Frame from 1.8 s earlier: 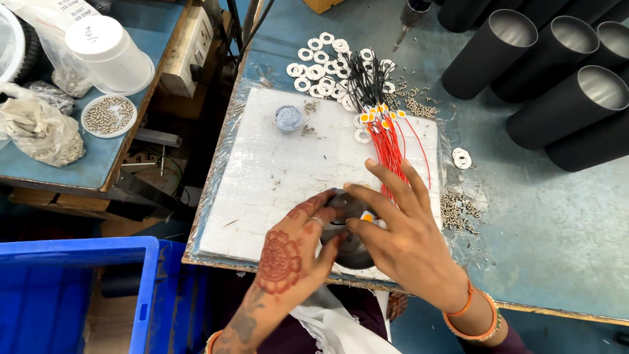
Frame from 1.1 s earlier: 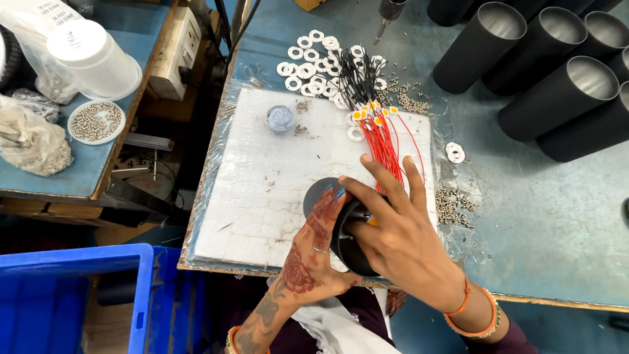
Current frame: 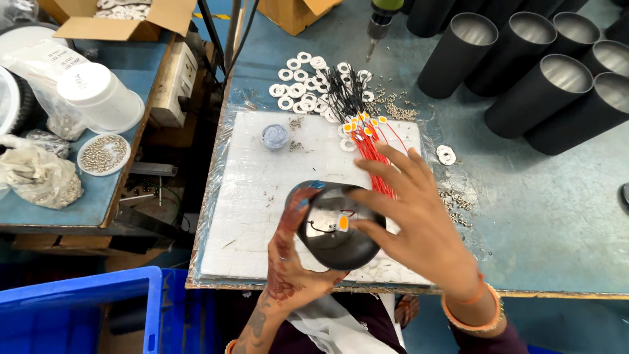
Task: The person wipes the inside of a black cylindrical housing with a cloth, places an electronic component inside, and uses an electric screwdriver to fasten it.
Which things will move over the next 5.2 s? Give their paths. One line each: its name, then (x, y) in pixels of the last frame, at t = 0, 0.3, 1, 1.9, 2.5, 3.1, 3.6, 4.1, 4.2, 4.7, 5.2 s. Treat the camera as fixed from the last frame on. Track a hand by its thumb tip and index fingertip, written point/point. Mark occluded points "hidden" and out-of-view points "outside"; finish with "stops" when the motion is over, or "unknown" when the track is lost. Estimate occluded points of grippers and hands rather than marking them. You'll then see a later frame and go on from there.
black cylindrical housing: (336, 224) (331, 233) (362, 271) (356, 277) (355, 274) (349, 242) (342, 236) (336, 231) stops
yellow LED chip with red and black wires: (343, 223) (333, 228) (379, 259) (355, 255) (352, 252) (336, 233) (339, 225) (334, 222) (333, 222) (330, 224) (327, 226)
left hand: (351, 261)/(306, 202) (349, 288)/(274, 200) (361, 338)/(309, 226) (356, 346)/(296, 235) (365, 327)/(300, 242) (364, 285)/(320, 227) (363, 275)/(325, 219) (357, 267)/(316, 216) (357, 269)/(317, 214) (361, 276)/(320, 218) (359, 272)/(313, 215)
right hand: (357, 226)/(354, 201) (390, 193)/(378, 178) (377, 247)/(367, 234) (377, 265)/(369, 250) (376, 250)/(369, 234) (407, 228)/(410, 227) (373, 236)/(359, 222) (364, 235)/(358, 225) (366, 236)/(355, 222) (350, 253)/(347, 243) (363, 242)/(343, 225)

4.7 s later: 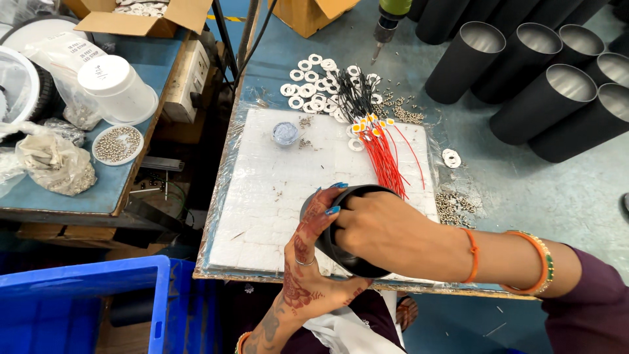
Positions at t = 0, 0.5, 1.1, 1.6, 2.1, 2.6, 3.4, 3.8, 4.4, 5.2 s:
black cylindrical housing: (352, 229) (352, 227) (354, 229) (354, 231) (351, 229) (348, 230) (355, 232) (356, 231) (350, 212) (350, 213)
left hand: (372, 273)/(337, 213) (370, 270)/(330, 210) (373, 271)/(335, 212) (377, 270)/(336, 215) (369, 267)/(332, 209) (370, 270)/(331, 211) (375, 272)/(339, 214) (374, 269)/(345, 210) (368, 243)/(330, 189) (365, 247)/(324, 192)
right hand: (360, 251)/(358, 241) (374, 240)/(355, 223) (371, 243)/(354, 228) (370, 246)/(359, 230) (382, 235)/(356, 213) (370, 242)/(355, 225) (367, 242)/(360, 230) (375, 243)/(373, 236) (356, 221)/(349, 216) (372, 219)/(355, 210)

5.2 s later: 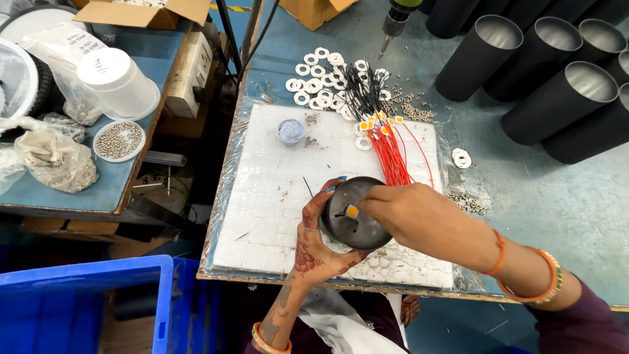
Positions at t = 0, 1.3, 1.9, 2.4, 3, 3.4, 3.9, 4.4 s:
right hand: (381, 221)/(363, 211) (366, 211)/(363, 209) (368, 211)/(361, 210) (370, 213)/(363, 209) (359, 219)/(354, 214) (357, 221)/(357, 215) (360, 217)/(351, 209) (395, 201)/(391, 197)

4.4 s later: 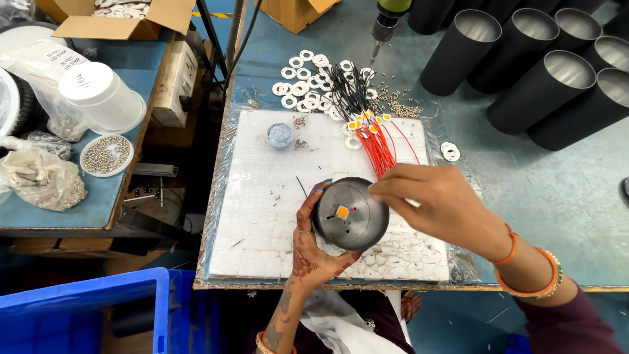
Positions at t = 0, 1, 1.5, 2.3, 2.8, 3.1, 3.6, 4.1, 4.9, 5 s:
black cylindrical housing: (351, 214) (330, 202) (339, 208) (338, 208) (340, 207) (340, 207) (343, 199) stops
yellow LED chip with red and black wires: (342, 211) (330, 206) hidden hidden hidden hidden (339, 204) stops
white plastic ring: (450, 152) (459, 152) (338, 211) (333, 211) (334, 211) (334, 211) (340, 205) stops
left hand: (365, 248)/(320, 190) (344, 244)/(292, 196) (346, 242)/(305, 192) (343, 242)/(311, 190) (345, 241)/(312, 190) (345, 241)/(312, 190) (353, 238)/(305, 185) (321, 242)/(324, 235) (324, 244)/(342, 210) (341, 257)/(323, 198)
right hand: (381, 199)/(377, 196) (451, 160)/(452, 140) (347, 221)/(333, 203) (346, 213)/(342, 205) (346, 214)/(343, 204) (345, 216)/(342, 205) (371, 233)/(361, 198) (368, 243)/(356, 214) (370, 228)/(357, 194) (377, 205)/(354, 188)

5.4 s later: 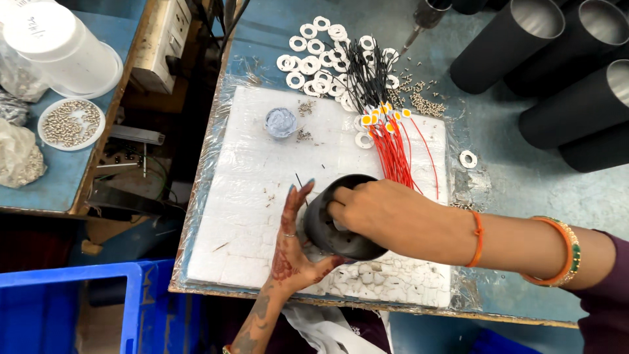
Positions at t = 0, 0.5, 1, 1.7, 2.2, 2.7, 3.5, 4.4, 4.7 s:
black cylindrical housing: (346, 218) (344, 220) (344, 219) (344, 219) (350, 220) (357, 225) (354, 226) (352, 227) (352, 221)
left hand: (349, 260)/(292, 188) (346, 259)/(297, 186) (344, 255)/(303, 185) (345, 257)/(307, 186) (342, 278)/(301, 209) (317, 259)/(326, 252) (321, 257)/(310, 261) (319, 258)/(322, 256) (313, 252)/(314, 253)
right hand: (360, 225)/(347, 215) (360, 224)/(345, 211) (359, 222)/(344, 210) (358, 224)/(343, 210) (386, 257)/(381, 221) (388, 253)/(367, 230) (385, 254)/(366, 235) (392, 262)/(390, 252) (392, 258)/(393, 248)

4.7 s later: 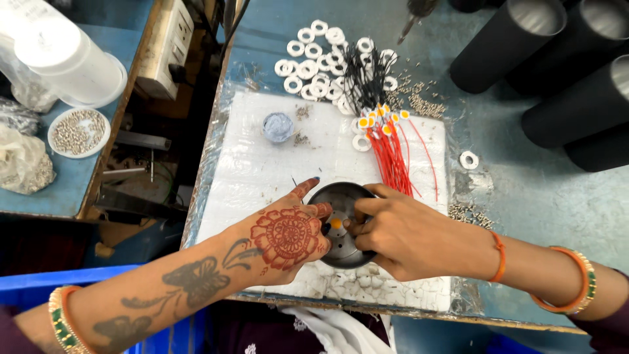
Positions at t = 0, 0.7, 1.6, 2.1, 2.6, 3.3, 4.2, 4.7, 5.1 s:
black cylindrical housing: (344, 225) (345, 229) (340, 234) (342, 233) (336, 233) (339, 238) (347, 208) (314, 219) (346, 220)
left hand: (307, 256)/(309, 257) (287, 260)/(312, 242) (288, 254)/(286, 248) (292, 260)/(289, 253) (293, 258)/(293, 257) (329, 254)/(330, 252) (339, 222)/(332, 218) (296, 212)/(306, 199) (332, 237)/(348, 197)
right hand: (384, 262)/(384, 252) (381, 269)/(384, 258) (375, 270)/(375, 257) (377, 271)/(376, 261) (365, 273)/(355, 251) (363, 280)/(357, 260) (367, 248)/(361, 230) (390, 209)/(385, 187) (445, 228)/(443, 220)

